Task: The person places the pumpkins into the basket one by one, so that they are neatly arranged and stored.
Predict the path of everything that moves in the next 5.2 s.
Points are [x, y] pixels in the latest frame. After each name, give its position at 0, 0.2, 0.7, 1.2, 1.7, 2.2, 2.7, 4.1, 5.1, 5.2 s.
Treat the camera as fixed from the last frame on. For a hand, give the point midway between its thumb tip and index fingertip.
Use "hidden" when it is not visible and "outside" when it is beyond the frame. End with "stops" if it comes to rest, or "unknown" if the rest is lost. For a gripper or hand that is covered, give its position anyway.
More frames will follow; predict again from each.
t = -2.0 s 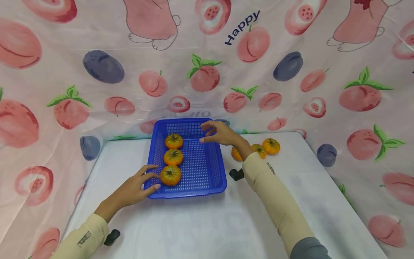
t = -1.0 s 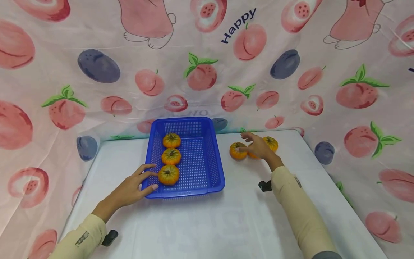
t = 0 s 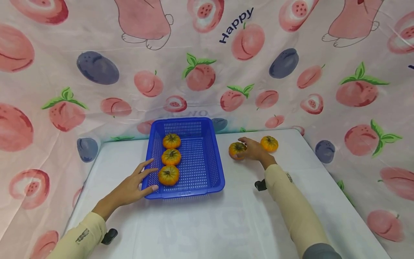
small orange pumpkin: [237, 150] [235, 150] [235, 151] [235, 151] [236, 147] [235, 144] [232, 140] [208, 132] [195, 135] [194, 136]
right hand: [237, 148] [237, 150] [236, 151] [237, 150] [237, 146] [236, 143] [233, 138] [209, 131] [196, 134] [196, 134]

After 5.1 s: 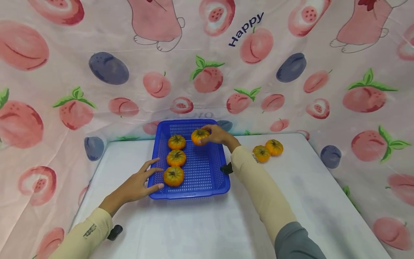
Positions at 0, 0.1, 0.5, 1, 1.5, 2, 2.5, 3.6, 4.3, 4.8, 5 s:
right hand: [202, 136] [201, 136] [198, 138] [198, 140] [198, 142] [198, 141] [198, 139] [208, 132] [250, 137] [260, 148] [261, 150]

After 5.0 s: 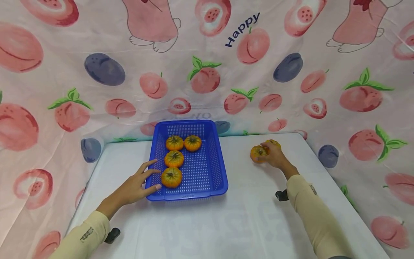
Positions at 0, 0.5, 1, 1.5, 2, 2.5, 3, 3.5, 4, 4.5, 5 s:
small orange pumpkin: [259, 154] [257, 155] [256, 157] [256, 156] [258, 151] [255, 147] [247, 144] [239, 143] [231, 144] [219, 144] [209, 144]
right hand: [259, 151] [259, 153] [257, 155] [258, 153] [259, 150] [256, 145] [249, 142] [240, 141] [231, 142] [221, 142] [210, 142]

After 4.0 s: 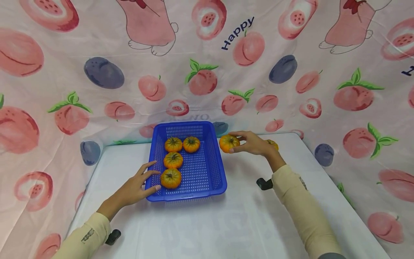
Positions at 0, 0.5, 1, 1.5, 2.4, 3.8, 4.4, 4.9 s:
small orange pumpkin: [229, 144] [218, 144] [207, 145] [199, 147] [193, 154] [192, 159] stops
right hand: [229, 142] [219, 142] [208, 143] [199, 145] [194, 151] [194, 157] [193, 144] [219, 132]

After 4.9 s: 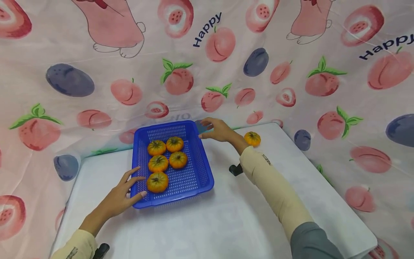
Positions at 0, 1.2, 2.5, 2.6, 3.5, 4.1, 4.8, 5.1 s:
small orange pumpkin: [252, 140] [252, 139] [251, 141] [250, 141] [250, 136] [248, 137] [244, 138] [242, 138]
right hand: [201, 130] [253, 137] [254, 139] [254, 139] [253, 136] [250, 136] [247, 136] [245, 137]

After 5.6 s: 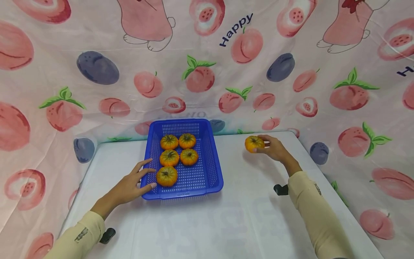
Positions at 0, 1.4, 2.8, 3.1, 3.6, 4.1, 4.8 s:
small orange pumpkin: [254, 144] [246, 142] [232, 139] [229, 139] [222, 139] [213, 139] [198, 137]
right hand: [256, 143] [247, 142] [234, 137] [230, 137] [223, 137] [214, 138] [201, 135]

